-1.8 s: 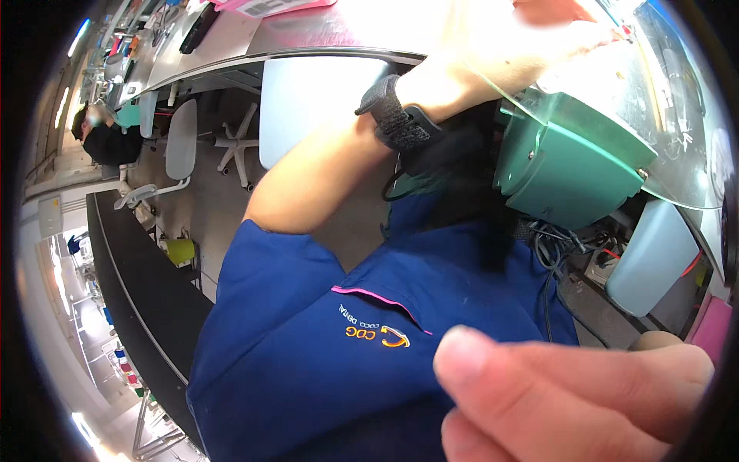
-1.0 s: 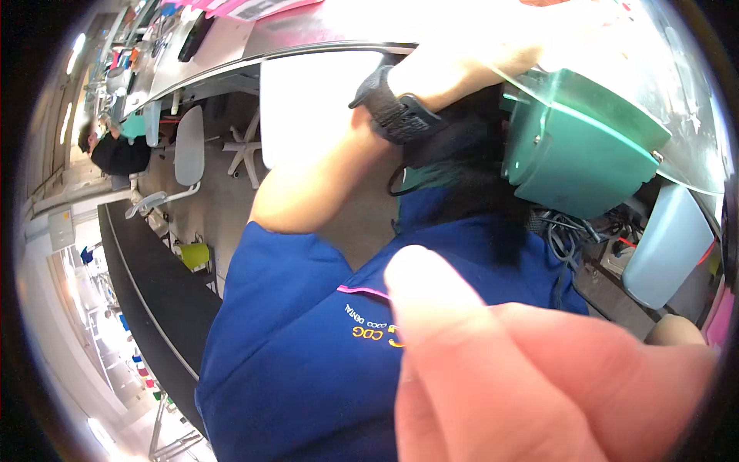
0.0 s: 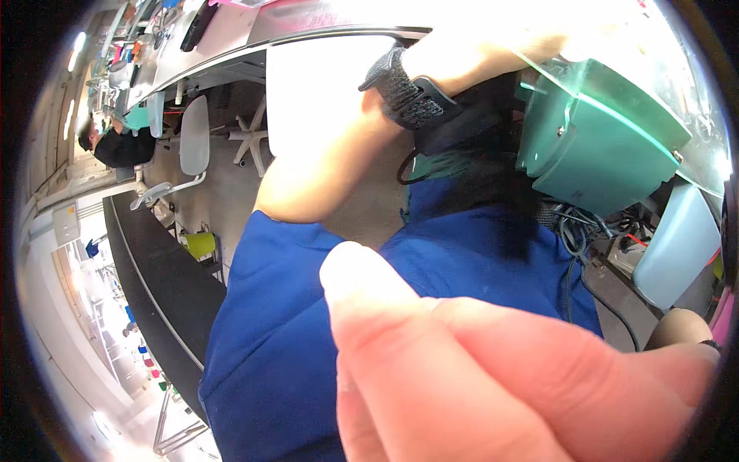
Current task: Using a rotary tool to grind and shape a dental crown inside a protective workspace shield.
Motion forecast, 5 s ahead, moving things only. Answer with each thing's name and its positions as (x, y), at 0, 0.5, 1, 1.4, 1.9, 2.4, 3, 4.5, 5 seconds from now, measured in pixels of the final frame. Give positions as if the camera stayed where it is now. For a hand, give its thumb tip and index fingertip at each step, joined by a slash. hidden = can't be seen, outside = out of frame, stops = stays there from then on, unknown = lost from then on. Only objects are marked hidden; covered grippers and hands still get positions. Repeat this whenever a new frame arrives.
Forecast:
ivory dental crown: hidden hidden hidden (604, 5) (613, 10) (609, 13) (615, 20) stops
small yellow tooth die: hidden hidden hidden hidden outside outside outside (637, 0) (639, 7)
left hand: (621, 34)/(619, 14) (565, 1)/outside outside (592, 1)/outside (605, 18)/outside (600, 30)/outside (592, 27)/(602, 4) (603, 31)/(605, 6) (609, 39)/(609, 10)
right hand: (505, 347)/(500, 318) (707, 344)/(703, 322) (634, 50)/(639, 44) unknown

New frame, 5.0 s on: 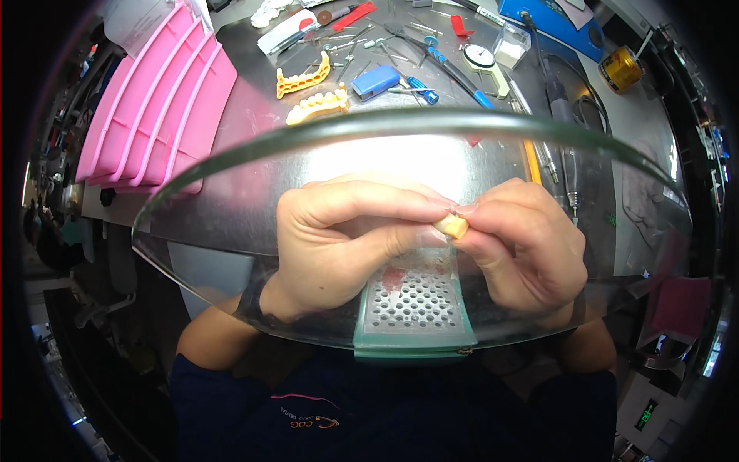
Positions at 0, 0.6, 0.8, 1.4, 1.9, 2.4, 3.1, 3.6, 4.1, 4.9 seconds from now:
ivory dental crown: (443, 223) (436, 210) (436, 216) (433, 219) (429, 211) (425, 209) (430, 209) (432, 213) hidden hidden
small yellow tooth die: (457, 228) (472, 165) (448, 166) stops
gray rotary handpiece: (563, 127) (563, 127) (563, 127) (553, 180) (547, 245) (549, 245) (551, 251) (556, 253) (569, 132) (571, 7)
pale green conical bur: hidden hidden (574, 222) (495, 146) (436, 202) (431, 203) (435, 219) (435, 226) (564, 212) hidden
left hand: (431, 245)/(433, 215) (419, 233)/(424, 204) (422, 238)/(425, 210) (421, 237)/(420, 208) (423, 233)/(402, 175) (414, 238)/(399, 183) (421, 236)/(408, 185) (423, 236)/(418, 187) (413, 207)/(418, 183) (527, 81)/(505, 99)
right hand: (451, 237)/(470, 214) (487, 181)/(492, 163) (559, 132)/(581, 142) (589, 167)/(540, 145) (502, 234)/(471, 200) (500, 238)/(468, 204) (503, 244)/(474, 210) (516, 237)/(477, 212) (565, 142)/(570, 181) unknown

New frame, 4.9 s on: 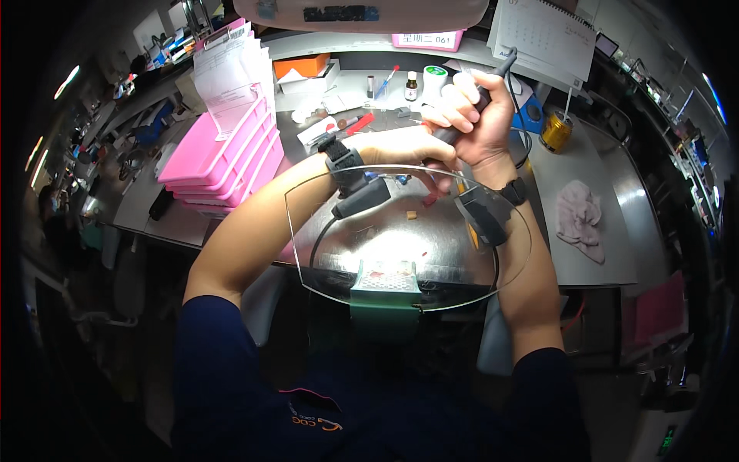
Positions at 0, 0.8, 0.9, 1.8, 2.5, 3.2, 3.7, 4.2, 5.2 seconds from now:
ivory dental crown: hidden hidden hidden (369, 234) (369, 234) (369, 234) (369, 234) (414, 213) (400, 234)
gray rotary handpiece: (471, 107) (506, 102) (503, 102) (470, 85) (472, 89) (460, 97) (524, 151) (512, 216) (460, 241)
white cylindrical bur: hidden hidden hidden hidden hidden hidden hidden (428, 183) (404, 229)
left hand: (451, 159)/(442, 172) (377, 170)/(378, 163) (376, 169)/(380, 163) (366, 71)/(373, 76) (394, 75)/(403, 82) (422, 119)/(411, 134) (375, 203)/(369, 193) (409, 222)/(411, 208) (397, 251)/(387, 221)
right hand: (481, 69)/(483, 98) (532, 63)/(531, 84) (529, 63)/(530, 84) (516, 76)/(482, 79) (514, 71)/(480, 79) (477, 73)/(464, 78) (500, 124)/(470, 130) (468, 189)/(459, 181) (436, 242)/(421, 224)

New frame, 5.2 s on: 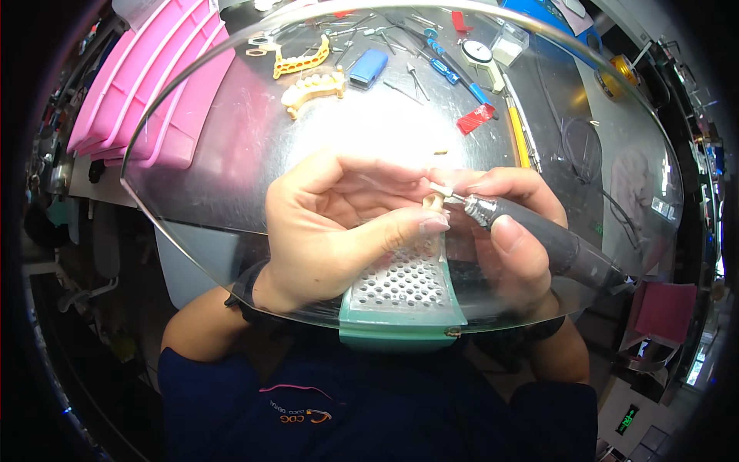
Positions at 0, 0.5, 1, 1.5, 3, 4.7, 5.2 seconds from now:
white cylindrical bur: (440, 189) (435, 200) (437, 198) (435, 198) (433, 192) (459, 180) (437, 189)
left hand: (419, 224)/(406, 170) (419, 226)/(413, 171) (420, 222)/(423, 167) (424, 225)/(423, 170) (420, 220)/(420, 170) (424, 215)/(429, 175) (414, 215)/(414, 163)
right hand: (500, 228)/(472, 185) (492, 234)/(467, 196) (496, 228)/(468, 194) (490, 227)/(468, 195) (486, 232)/(465, 192) (509, 230)/(490, 178) (486, 227)/(466, 186)

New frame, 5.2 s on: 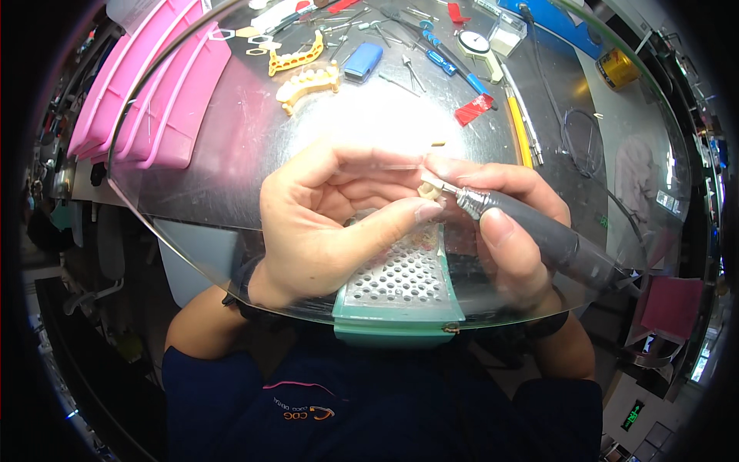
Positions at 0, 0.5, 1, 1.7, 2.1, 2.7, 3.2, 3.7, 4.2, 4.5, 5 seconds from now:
white cylindrical bur: (433, 180) (430, 180) (429, 183) (429, 183) (425, 200) (433, 193) (428, 201) (433, 187) (461, 171) (452, 176) (431, 189)
left hand: (410, 207)/(409, 154) (413, 210)/(407, 160) (413, 211)/(408, 168) (417, 214)/(403, 171) (418, 217)/(400, 176) (419, 222)/(401, 178) (418, 222)/(403, 177) (417, 219)/(407, 169) (410, 211)/(422, 185) (410, 211)/(410, 177) (414, 214)/(410, 155)
right hand: (484, 218)/(463, 176) (483, 222)/(461, 179) (482, 225)/(459, 182) (485, 227)/(457, 185) (481, 232)/(455, 188) (485, 230)/(460, 187) (487, 234)/(461, 191) (489, 229)/(464, 187) (512, 225)/(490, 171) (504, 227)/(481, 173) (486, 225)/(461, 183)

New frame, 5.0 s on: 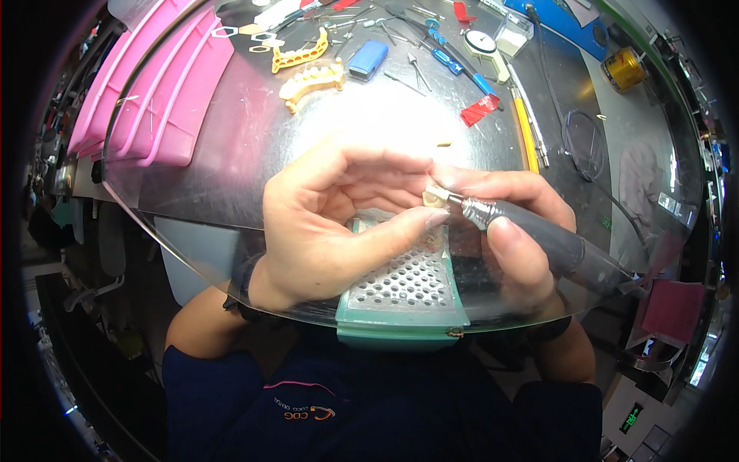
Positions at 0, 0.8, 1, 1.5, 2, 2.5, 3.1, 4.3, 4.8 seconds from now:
white cylindrical bur: (438, 192) (437, 187) (440, 188) (440, 205) (442, 193) (442, 190) (439, 191) (462, 174) (442, 190)
left hand: (419, 216)/(416, 157) (425, 219)/(421, 162) (423, 217)/(421, 157) (421, 217)/(421, 158) (428, 221)/(428, 164) (424, 219)/(423, 172) (425, 222)/(419, 174) (417, 207)/(425, 179) (414, 211)/(402, 159)
right hand: (493, 229)/(467, 186) (495, 229)/(469, 189) (495, 226)/(469, 187) (500, 228)/(470, 191) (498, 229)/(472, 190) (497, 232)/(471, 189) (497, 237)/(470, 191) (512, 228)/(490, 173) (495, 232)/(473, 185)

